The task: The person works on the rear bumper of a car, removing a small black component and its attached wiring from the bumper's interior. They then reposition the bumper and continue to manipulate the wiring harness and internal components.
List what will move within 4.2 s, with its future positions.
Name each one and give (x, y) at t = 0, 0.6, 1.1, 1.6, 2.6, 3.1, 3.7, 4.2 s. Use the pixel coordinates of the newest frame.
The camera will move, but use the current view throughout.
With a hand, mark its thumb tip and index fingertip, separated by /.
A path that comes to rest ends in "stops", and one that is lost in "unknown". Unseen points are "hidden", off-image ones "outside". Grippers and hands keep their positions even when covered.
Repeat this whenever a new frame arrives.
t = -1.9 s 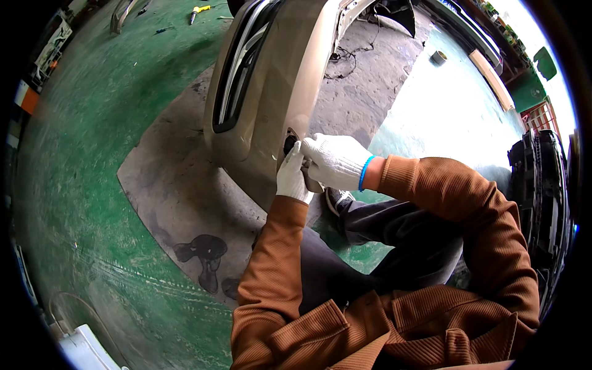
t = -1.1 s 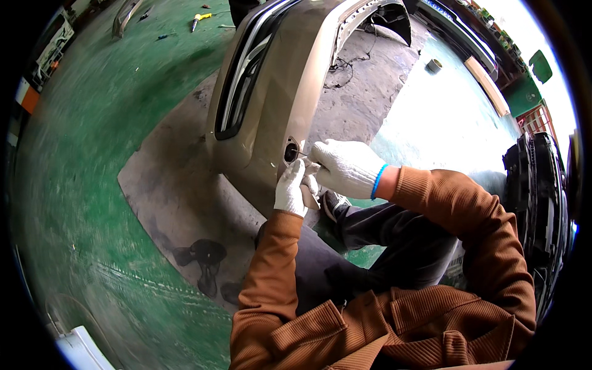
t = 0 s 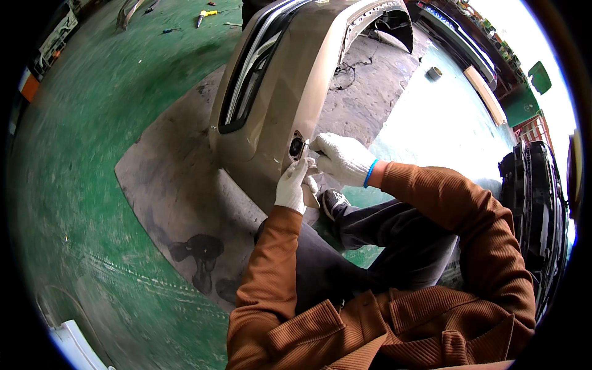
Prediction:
blue-handled screwdriver: (314, 150) (325, 157) (329, 166) (367, 174) (413, 223) stops
small beige cover cap: (310, 196) (309, 193) (308, 190) (309, 188) (328, 176) (318, 183) (300, 198) (281, 198)
small black washer nozzle: (296, 147) (299, 149) (309, 160) (308, 158) (310, 156) (309, 157) (304, 163) (302, 160)
left hand: (302, 160)/(311, 161) (286, 154)/(311, 156) (294, 148)/(309, 159) (290, 147)/(305, 157) (292, 150)/(306, 158) (298, 148)/(304, 157) (285, 157)/(297, 169) (248, 171)/(285, 173)
right hand: (315, 161)/(317, 149) (335, 166)/(332, 156) (346, 171)/(344, 163) (383, 170)/(378, 170) (345, 171)/(339, 164) (324, 140)/(317, 136) (303, 165)/(285, 162) (300, 169)/(285, 165)

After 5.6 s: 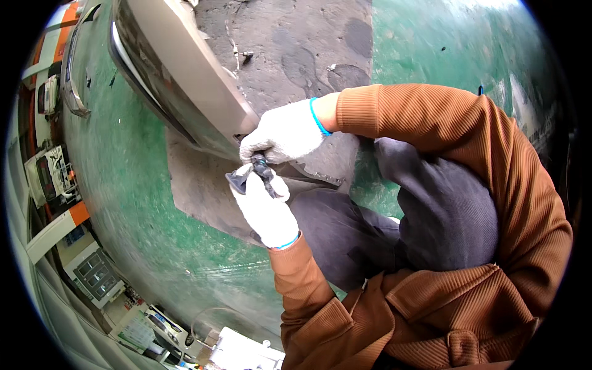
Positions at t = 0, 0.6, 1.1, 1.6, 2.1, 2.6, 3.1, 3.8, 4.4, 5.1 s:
small beige cover cap: (237, 181) (234, 179) (235, 175) (231, 175) (229, 173) (232, 171) (254, 182) (255, 180) (256, 180) (257, 171)
small black washer nozzle: (262, 166) (249, 166) (253, 167) (255, 168) (257, 167) (258, 169) (258, 168) (259, 169) (257, 166) (255, 162)
left hand: (252, 174)/(251, 168) (239, 172)/(246, 170) (234, 171)/(240, 164) (238, 166)/(248, 170) (255, 176)/(236, 163) (248, 174)/(240, 167) (236, 184)/(239, 173) (279, 174)/(249, 183) (279, 179)/(255, 181) (279, 166)/(244, 169)

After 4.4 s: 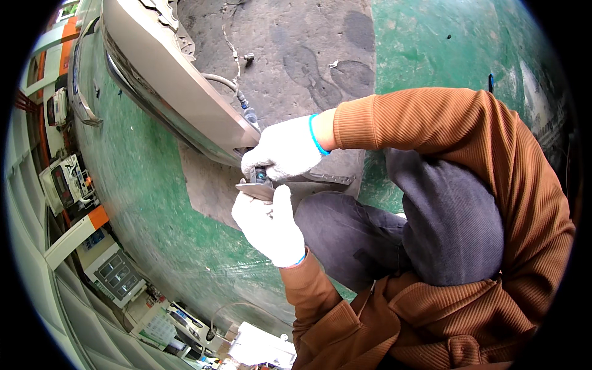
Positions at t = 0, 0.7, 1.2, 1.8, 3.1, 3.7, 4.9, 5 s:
small beige cover cap: (256, 191) (256, 184) (248, 176) (244, 164) (248, 158) stops
small black washer nozzle: (260, 174) (257, 170) (252, 162) (242, 157) hidden hidden hidden hidden
left hand: (282, 186)/(259, 189) (280, 174)/(247, 178) (267, 168)/(247, 175) (261, 158)/(243, 165) (244, 171)/(236, 183) (267, 161)/(259, 175) (268, 131)/(257, 149) (276, 138)/(263, 154)
right hand: (272, 176)/(253, 176) (273, 172)/(251, 171) (273, 144)/(255, 144) (294, 118)/(284, 118) (281, 139)/(275, 127) (256, 154)/(261, 129) (542, 101)/(529, 74) (542, 111)/(521, 67)

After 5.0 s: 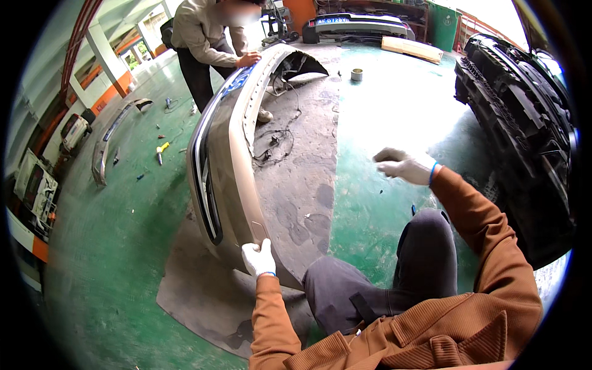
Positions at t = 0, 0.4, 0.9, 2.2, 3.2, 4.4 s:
left hand: (267, 240)/(256, 248) (236, 280)/(229, 288) (274, 245)/(263, 250) (401, 303)/(397, 308) (408, 281)/(408, 284) (346, 220)/(341, 219)
right hand: (379, 170)/(376, 166) (406, 171)/(401, 168) (422, 297)/(421, 293) (422, 321)/(420, 323) (438, 287)/(439, 285) (435, 206)/(433, 207)

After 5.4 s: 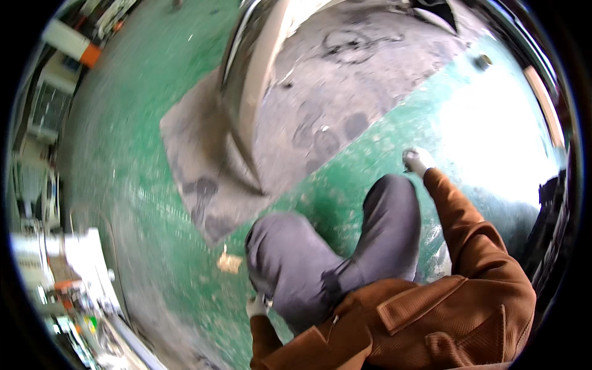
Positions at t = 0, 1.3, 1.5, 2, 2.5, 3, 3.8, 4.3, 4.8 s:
wiring harness: (348, 46) (348, 46) (348, 46) (348, 46) (348, 46) (345, 48) (372, 54) (341, 35) (367, 15)
left hand: (261, 290)/(260, 297) (271, 252)/(268, 254) (273, 240)/(269, 241) (257, 168)/(255, 166) (273, 82)/(276, 89) (305, 76)/(313, 78) (295, 54)/(307, 69) (300, 38)/(319, 48) (280, 41)/(290, 37)
right hand: (402, 160)/(402, 161) (389, 207)/(394, 207) (389, 209)/(394, 209) (387, 216)/(388, 212) (399, 217)/(397, 222) (423, 208)/(420, 217) (376, 53)/(369, 44) (378, 42)/(377, 45) outside

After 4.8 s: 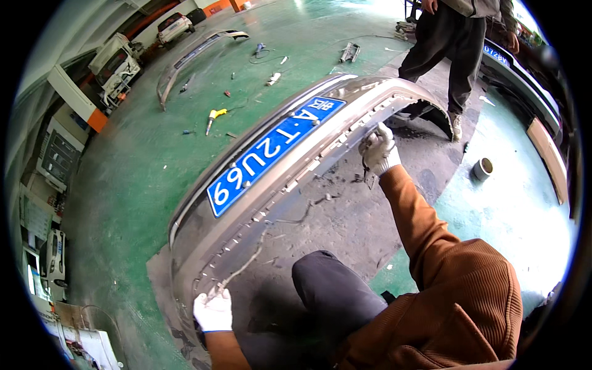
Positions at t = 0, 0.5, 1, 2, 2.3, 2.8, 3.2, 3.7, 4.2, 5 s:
wiring harness: (310, 205) (300, 211) (264, 194) (256, 209) (260, 222) (255, 208) (257, 228) (268, 238) (271, 235) (269, 251)
left hand: (199, 293)/(206, 289) (185, 278)/(195, 264) (135, 271)/(140, 264) (171, 253)/(177, 256) (168, 241)/(175, 247) (173, 226)/(178, 228) (174, 216)/(184, 223) (241, 282)/(226, 266) (241, 288)/(240, 286) (233, 294)/(230, 289)
right hand: (379, 122)/(374, 128) (368, 102)/(360, 103) (343, 95)/(336, 95) (307, 146)/(310, 156) (309, 160)/(317, 158) (303, 152)/(309, 158) (328, 237)/(329, 219) (327, 233)/(324, 227) (332, 234)/(328, 226) (310, 242)/(316, 229)

